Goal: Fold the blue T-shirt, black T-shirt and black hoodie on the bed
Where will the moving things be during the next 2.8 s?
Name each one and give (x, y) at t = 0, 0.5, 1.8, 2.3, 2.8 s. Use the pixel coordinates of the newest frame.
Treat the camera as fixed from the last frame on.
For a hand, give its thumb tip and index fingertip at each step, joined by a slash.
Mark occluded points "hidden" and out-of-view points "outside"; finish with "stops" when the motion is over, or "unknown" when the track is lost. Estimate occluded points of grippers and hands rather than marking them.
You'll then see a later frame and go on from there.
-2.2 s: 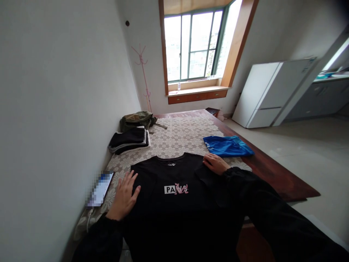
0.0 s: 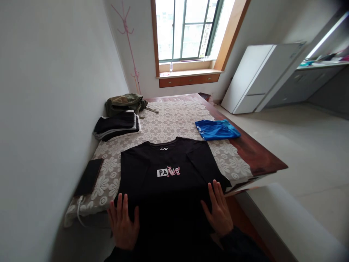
left hand: (134, 209)/(123, 196) (117, 211)/(107, 206) (113, 208)/(111, 205) (113, 209)/(110, 206) (114, 211)/(109, 207)
right hand: (204, 201)/(209, 185) (227, 191)/(233, 185) (229, 184)/(234, 182) (156, 221)/(154, 220) (128, 200)/(124, 213)

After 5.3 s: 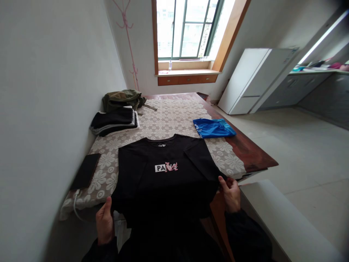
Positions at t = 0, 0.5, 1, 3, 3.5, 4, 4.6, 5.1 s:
black T-shirt with pink print: (167, 186) (168, 186) (168, 186) (170, 190) (170, 189) (170, 187) (172, 198) (168, 166)
left hand: (111, 199)/(116, 204) (122, 219)/(118, 221) (132, 236)/(138, 231) (123, 244)/(123, 245) (115, 251)/(114, 249) (117, 240)/(118, 237) outside (119, 141)/(112, 140)
right hand: (220, 178)/(225, 180) (209, 206)/(208, 203) unknown

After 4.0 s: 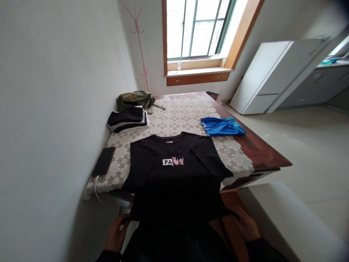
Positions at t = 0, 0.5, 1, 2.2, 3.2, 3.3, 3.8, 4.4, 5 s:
black T-shirt with pink print: (176, 180) (177, 186) (175, 161) stops
left hand: (129, 219)/(130, 217) (86, 228)/(83, 227) (132, 135)/(126, 134) (130, 139)/(132, 137) (132, 143)/(134, 137) (131, 142)/(133, 136) (130, 143)/(133, 137) (132, 142)/(133, 138) (131, 148)/(128, 139)
right hand: (229, 214)/(225, 211) (288, 210)/(281, 203) (213, 129)/(216, 125) (217, 132)/(214, 130) (212, 137)/(207, 132) (213, 137)/(208, 131) (212, 137)/(207, 131) (211, 136)/(208, 131) (212, 140)/(211, 132)

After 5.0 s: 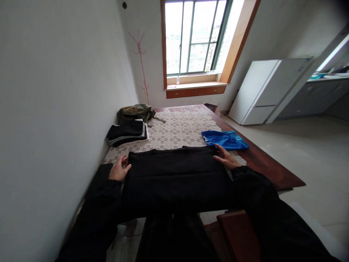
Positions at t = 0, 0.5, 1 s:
left hand: (130, 165)/(127, 156) (122, 215)/(116, 212) (120, 219)/(123, 221)
right hand: (215, 157)/(213, 147) (250, 207)/(250, 204) (242, 205)/(244, 206)

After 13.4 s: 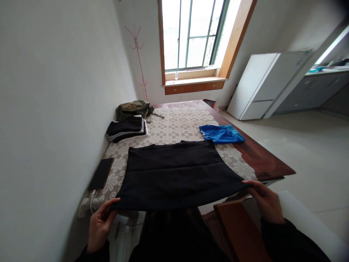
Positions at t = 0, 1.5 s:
black T-shirt with pink print: (176, 176) (170, 156)
left hand: (119, 209)/(117, 201) (143, 152)/(145, 147)
right hand: (245, 187)/(244, 182) (195, 146)/(193, 140)

